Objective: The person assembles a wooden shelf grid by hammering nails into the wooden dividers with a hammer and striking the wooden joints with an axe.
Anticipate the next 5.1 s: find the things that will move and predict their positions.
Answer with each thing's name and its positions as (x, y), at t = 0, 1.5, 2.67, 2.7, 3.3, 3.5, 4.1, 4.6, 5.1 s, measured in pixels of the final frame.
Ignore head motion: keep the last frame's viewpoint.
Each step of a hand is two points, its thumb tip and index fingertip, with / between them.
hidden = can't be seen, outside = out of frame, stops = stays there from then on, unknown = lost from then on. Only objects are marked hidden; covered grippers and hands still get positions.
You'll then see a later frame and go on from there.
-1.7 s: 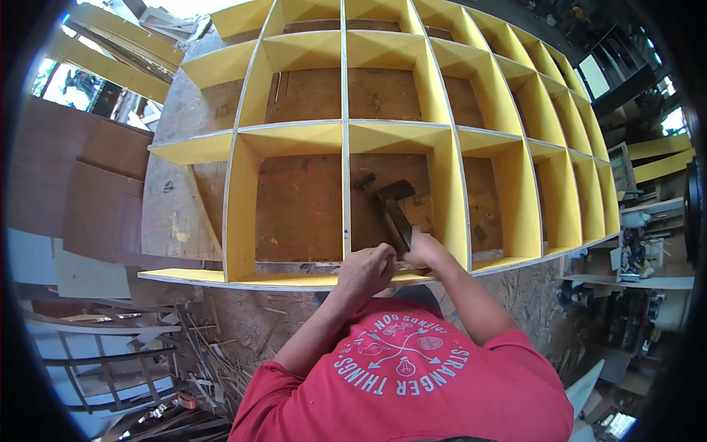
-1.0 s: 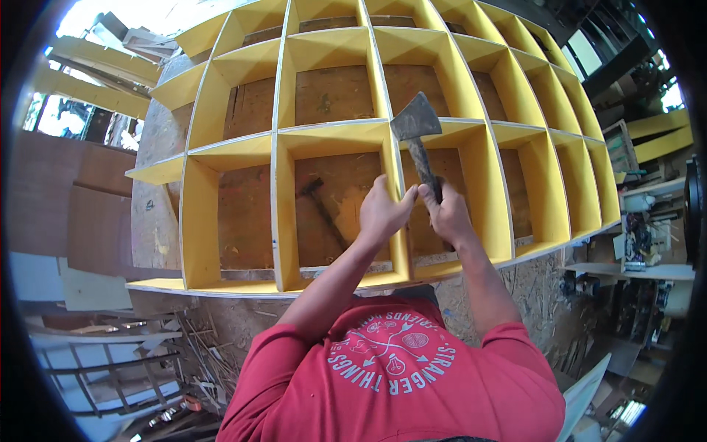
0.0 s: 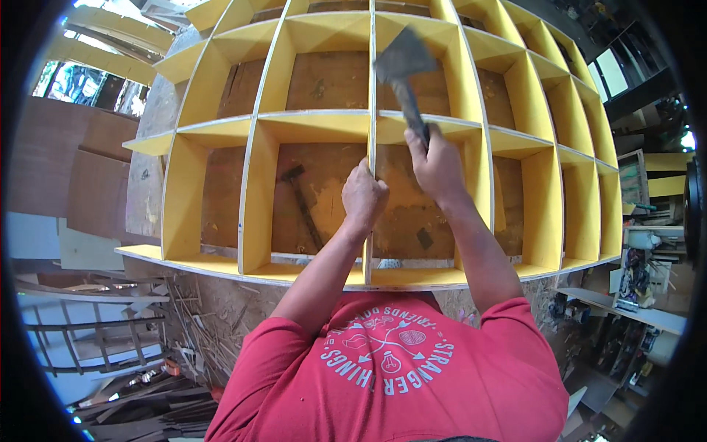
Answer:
axe with dark wooden handle: (409, 102) (493, 128) (504, 139) (505, 135) (511, 124) (504, 136) (505, 137) (509, 145) (513, 155)
left hand: (374, 178)/(373, 165) (417, 189)/(421, 177) (499, 242)/(495, 237) (499, 242)/(495, 237) (497, 240)/(494, 234) (498, 240)/(496, 235) (500, 243)/(497, 236) (499, 241)/(496, 238) (498, 240)/(493, 233)
right hand: (408, 134)/(420, 139) (481, 157)/(489, 167) (504, 161)/(511, 164) (504, 162)/(511, 165) (508, 151)/(514, 157) (502, 158)/(510, 162) (502, 161)/(511, 165) (508, 168)/(517, 172) (512, 173)/(519, 174)

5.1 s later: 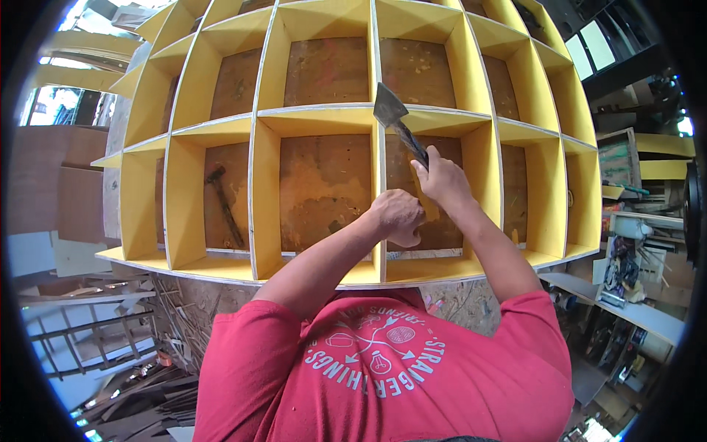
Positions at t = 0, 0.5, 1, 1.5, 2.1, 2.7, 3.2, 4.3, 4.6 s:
axe with dark wooden handle: (404, 134) (405, 132) (433, 165) (434, 219) (411, 202) (442, 188) stops
ball-peen hammer: (225, 207) (225, 207) (225, 207) (225, 207) (228, 201) (263, 202) (418, 183) (413, 177) (460, 168)
single small nail: hidden hidden hidden hidden hidden hidden hidden (375, 171) (377, 96)
left hand: (409, 233)/(406, 224) (409, 229)/(402, 220) (407, 230)/(400, 220) (417, 223)/(416, 212) (245, 209)/(238, 208) (279, 239)/(279, 238) (321, 187)/(362, 164) (376, 174)/(374, 171) (375, 99)/(373, 92)
right hand: (418, 154)/(433, 154) (414, 158)/(429, 155) (426, 176)/(434, 184) (427, 221)/(438, 225) (422, 209)/(433, 201) (294, 225)/(294, 211) (396, 205)/(399, 200) (401, 197)/(405, 192) (460, 178)/(450, 163)

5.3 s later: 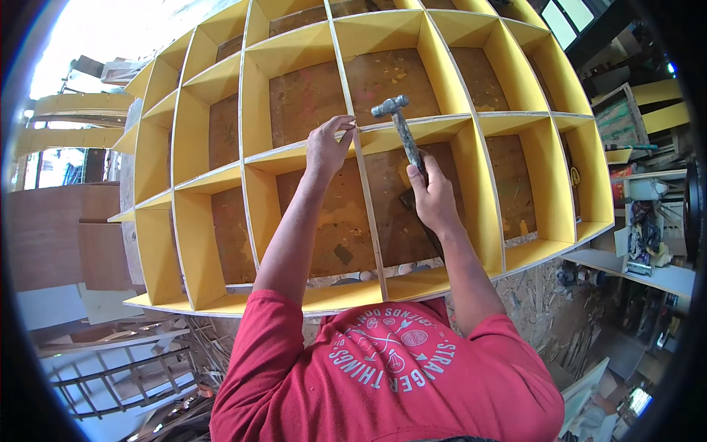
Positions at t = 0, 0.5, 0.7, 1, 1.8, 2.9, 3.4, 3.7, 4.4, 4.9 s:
ball-peen hammer: (409, 146) (401, 139) (396, 141) (409, 141) (385, 125) (439, 130) (388, 151) (388, 153) (378, 145) (389, 130)
left hand: (354, 130)/(351, 117) (355, 132)/(353, 107) (355, 133)/(353, 108) (356, 134)/(354, 111) (372, 198)/(362, 190) stops
right hand: (410, 166)/(416, 154) (403, 161)/(408, 149) (398, 165)/(403, 155) (407, 162)/(415, 156) (409, 150)/(399, 117) (425, 163)/(419, 167) (394, 173)/(400, 179) (393, 174)/(397, 178) (394, 166)/(405, 167) (406, 146)/(420, 146)

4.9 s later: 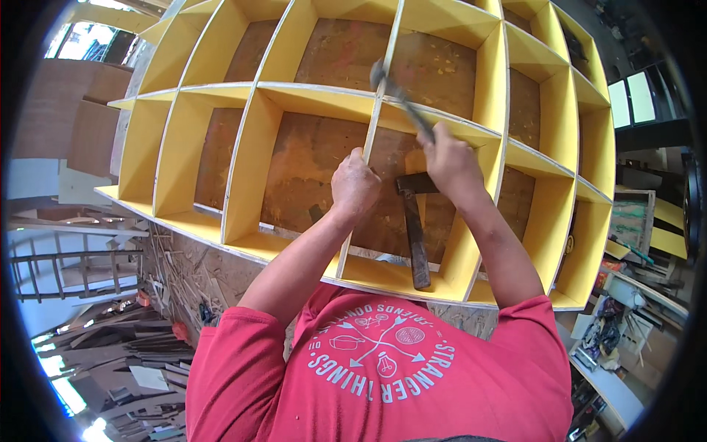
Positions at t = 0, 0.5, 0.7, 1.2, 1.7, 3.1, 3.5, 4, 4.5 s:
ball-peen hammer: (413, 113) (399, 122) (419, 159) (493, 234) (514, 212) (543, 202) (572, 219) (542, 211) (549, 204)
left hand: (367, 170)/(363, 160) (365, 164)/(360, 156) (373, 163)/(355, 152) (396, 181)/(391, 180) (495, 209)/(471, 185) (496, 191)/(487, 187) (532, 224)/(556, 209) (524, 244)/(547, 223) (520, 238)/(519, 234)
right hand: (423, 136)/(437, 143) (410, 146)/(422, 150) (423, 188)/(430, 192) (485, 261)/(487, 260) (506, 237)/(508, 246) (530, 236)/(529, 233) (543, 258)/(545, 252) (521, 258)/(522, 255) (524, 245)/(523, 244)

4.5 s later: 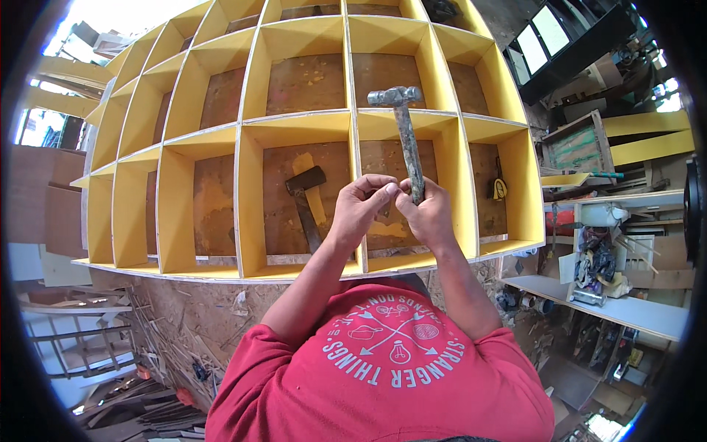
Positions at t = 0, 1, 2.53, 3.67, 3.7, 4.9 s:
ball-peen hammer: (408, 144) (414, 156) (390, 132) (385, 130) (391, 125) (382, 122)
single small nail: (397, 188) (354, 107) hidden hidden hidden hidden
left hand: (390, 188)/(393, 186) (352, 106)/(350, 101) (374, 163)/(351, 141) (366, 166)/(354, 152) (365, 167)/(354, 154) (371, 166)/(357, 156)
right hand: (397, 193)/(399, 194) (410, 184)/(408, 189) (397, 152)/(400, 157) (389, 155)/(393, 160) (387, 155)/(392, 160) (399, 140)/(414, 143)

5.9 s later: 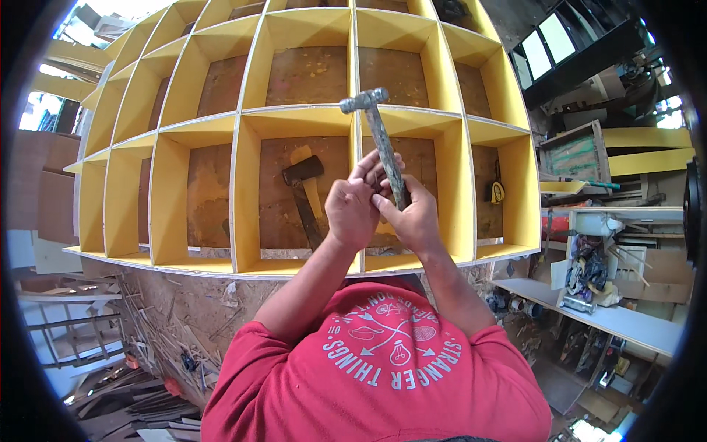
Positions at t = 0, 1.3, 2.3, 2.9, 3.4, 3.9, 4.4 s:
ball-peen hammer: (383, 149) (424, 165) (235, 190) (109, 215) (85, 208) (92, 202) (98, 203)
thin wooden strip: hidden hidden hidden hidden (66, 220) (93, 205) (102, 205)
left hand: (353, 180)/(383, 151) (397, 213)/(392, 182) (202, 264)/(205, 251) (125, 293)/(125, 290) (76, 255)/(77, 254) (98, 204)/(98, 204) (109, 204)/(109, 207)
right hand: (377, 198)/(386, 187) (417, 208)/(414, 196) (252, 223)/(254, 216) (120, 236)/(124, 231) (86, 224)/(94, 224) (87, 226)/(98, 215) (96, 223)/(99, 218)

